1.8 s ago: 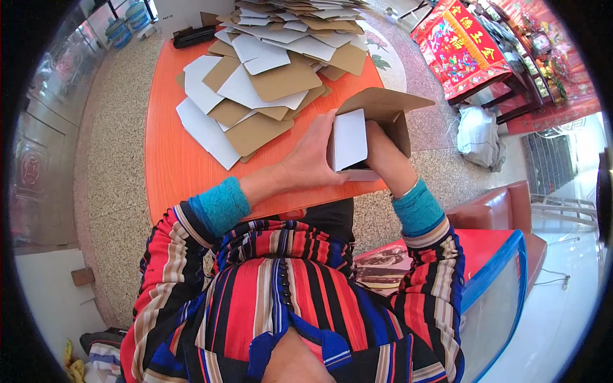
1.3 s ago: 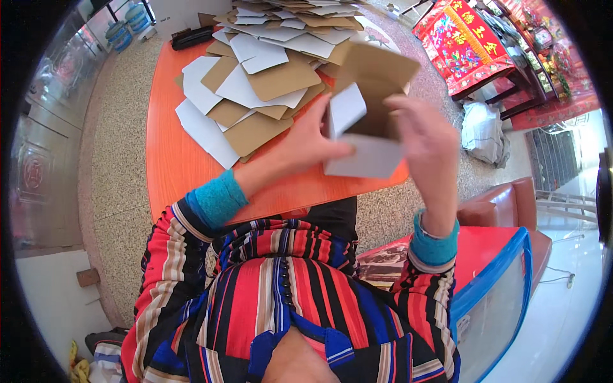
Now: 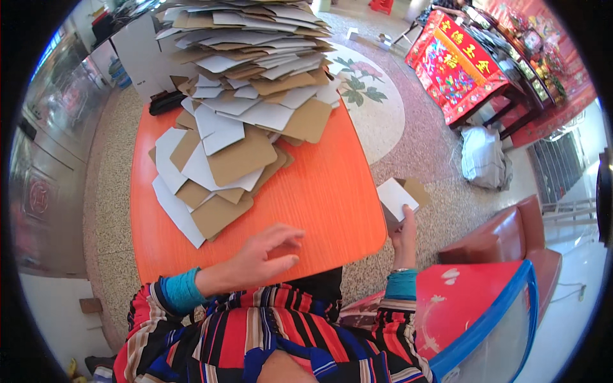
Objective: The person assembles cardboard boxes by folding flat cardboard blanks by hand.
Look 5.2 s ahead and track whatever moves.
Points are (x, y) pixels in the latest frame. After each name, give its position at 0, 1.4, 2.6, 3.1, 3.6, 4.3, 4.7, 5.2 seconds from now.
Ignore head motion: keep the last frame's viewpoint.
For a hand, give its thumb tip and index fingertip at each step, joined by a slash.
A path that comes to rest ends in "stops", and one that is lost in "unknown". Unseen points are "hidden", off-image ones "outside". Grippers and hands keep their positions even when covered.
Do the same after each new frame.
white and brown cardboard box: hidden hidden outside outside outside outside outside (235, 124)
left hand: (292, 259)/(304, 235) (230, 229)/(235, 216) (222, 2)/outside outside outside outside unknown
right hand: (407, 207)/(402, 204) (263, 154)/(254, 143) (265, 165)/(254, 154) (263, 171)/(256, 159) (267, 171)/(254, 159) (265, 173)/(254, 161) (297, 143)/(308, 105) (334, 169)/(358, 121)

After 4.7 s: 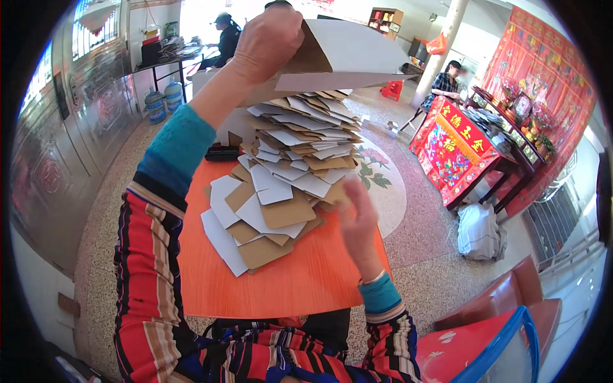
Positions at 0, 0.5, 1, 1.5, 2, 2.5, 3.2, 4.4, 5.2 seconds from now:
white and brown cardboard box: (330, 57) (320, 181) (343, 211) (361, 238) (378, 241) (380, 241) (354, 245) (340, 256) (345, 250)
left hand: (305, 24)/(302, 20) (302, 157)/(296, 148) (306, 226)/(315, 215) (330, 261)/(347, 252) (334, 273)/(352, 265) (305, 242)/(310, 203) (338, 250)/(345, 217) (322, 277)/(321, 234) (328, 272)/(330, 232)
right hand: (337, 205)/(349, 180) (369, 216)/(385, 189) (392, 233)/(384, 228) (389, 256)/(377, 249) (371, 262)/(369, 257) (406, 260)/(411, 255) (362, 268)/(361, 262) (359, 268)/(361, 255) (364, 263)/(366, 248)

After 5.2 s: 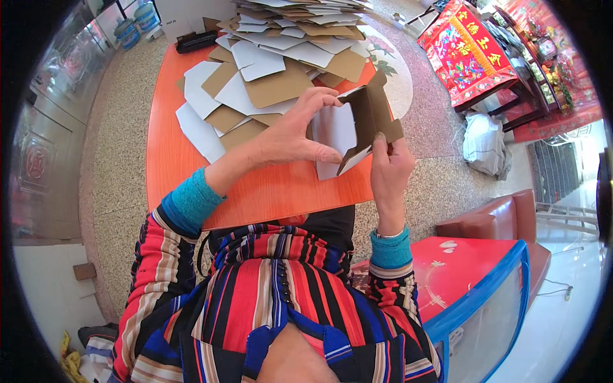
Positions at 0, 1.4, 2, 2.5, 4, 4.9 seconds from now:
white and brown cardboard box: (354, 132) (346, 145) (354, 142) (354, 140) (353, 141) (349, 141)
left hand: (335, 160)/(336, 108) (320, 109)/(333, 102) (323, 124)/(335, 102) (341, 132)/(343, 101) (340, 120)/(345, 98) (341, 127)/(344, 103)
right hand: (377, 151)/(379, 132) (385, 145)/(390, 130) (401, 139)/(398, 124) (391, 135)/(379, 110) (383, 138)/(390, 117) (370, 137)/(385, 116)

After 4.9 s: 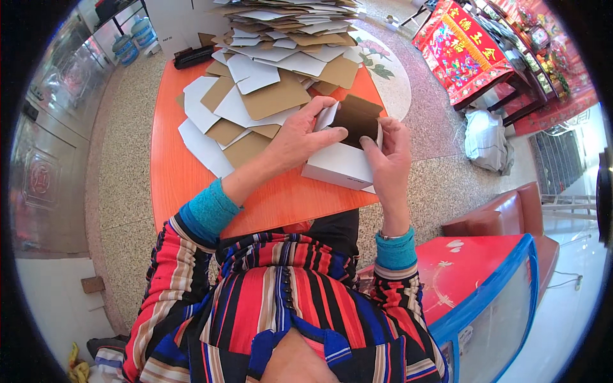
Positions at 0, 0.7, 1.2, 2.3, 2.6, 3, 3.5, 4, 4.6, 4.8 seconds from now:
white and brown cardboard box: (345, 146) (344, 148) (344, 147) (344, 153) (343, 154) (342, 156) (343, 158) (346, 159) stops
left hand: (336, 133)/(337, 110) (331, 123)/(336, 109) (332, 131)/(338, 112) (338, 142)/(348, 118) (336, 147)/(350, 123) (337, 147)/(351, 123) (338, 147)/(348, 129) (335, 146)/(354, 128) (337, 150)/(357, 127) (336, 160)/(348, 120)
right hand: (366, 141)/(379, 119) (360, 145)/(372, 120) (358, 149)/(368, 121) (366, 144)/(366, 122) (366, 149)/(364, 124) (365, 153)/(363, 127) (361, 155)/(357, 130) (348, 179)/(375, 131) (345, 186)/(378, 130) (348, 188)/(380, 130)

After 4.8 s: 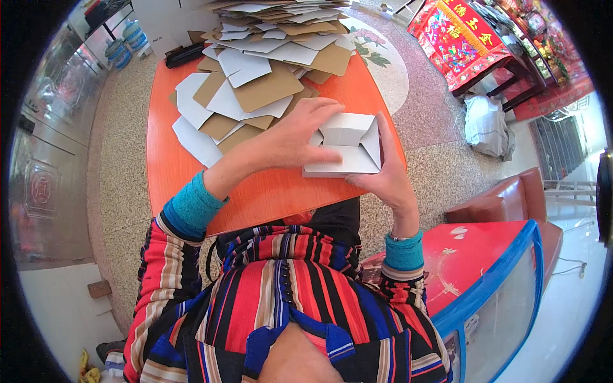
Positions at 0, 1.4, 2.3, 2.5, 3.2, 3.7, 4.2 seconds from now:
white and brown cardboard box: (345, 146) (342, 119) (364, 154) (349, 124) (365, 122) (361, 132) (360, 135)
left hand: (332, 148)/(343, 106) (289, 115)/(324, 126) (304, 119)/(326, 123) (299, 109)/(328, 112) (294, 115)/(336, 126) (334, 167)/(328, 96) (335, 167)/(329, 108)
right hand: (346, 176)/(376, 116) (379, 137)/(398, 92) (373, 178)/(391, 149) (344, 173)/(348, 151) (428, 109)/(428, 113) (422, 100)/(419, 92) (403, 172)/(408, 133)

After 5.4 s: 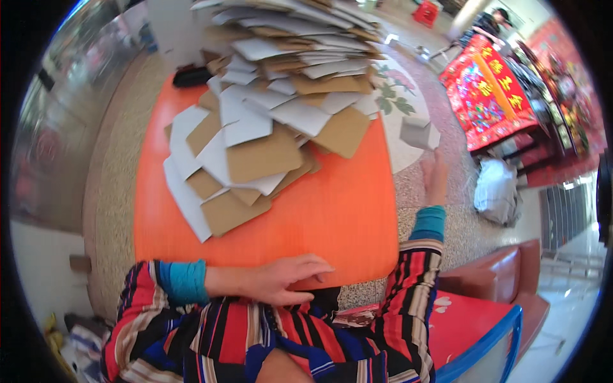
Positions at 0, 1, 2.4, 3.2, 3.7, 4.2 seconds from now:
flat white and brown cardboard blank: hidden hidden outside (247, 124) (293, 228) (271, 258)
left hand: (309, 296)/(332, 269) (263, 259)/(272, 256) outside (196, 203)/(192, 192) (254, 223)/(273, 195) (257, 228)/(297, 189)
right hand: (419, 161)/(426, 151) (288, 156)/(274, 143) (287, 178)/(280, 167) (359, 147)/(371, 117) (352, 219)/(368, 181) (299, 249)/(314, 238)

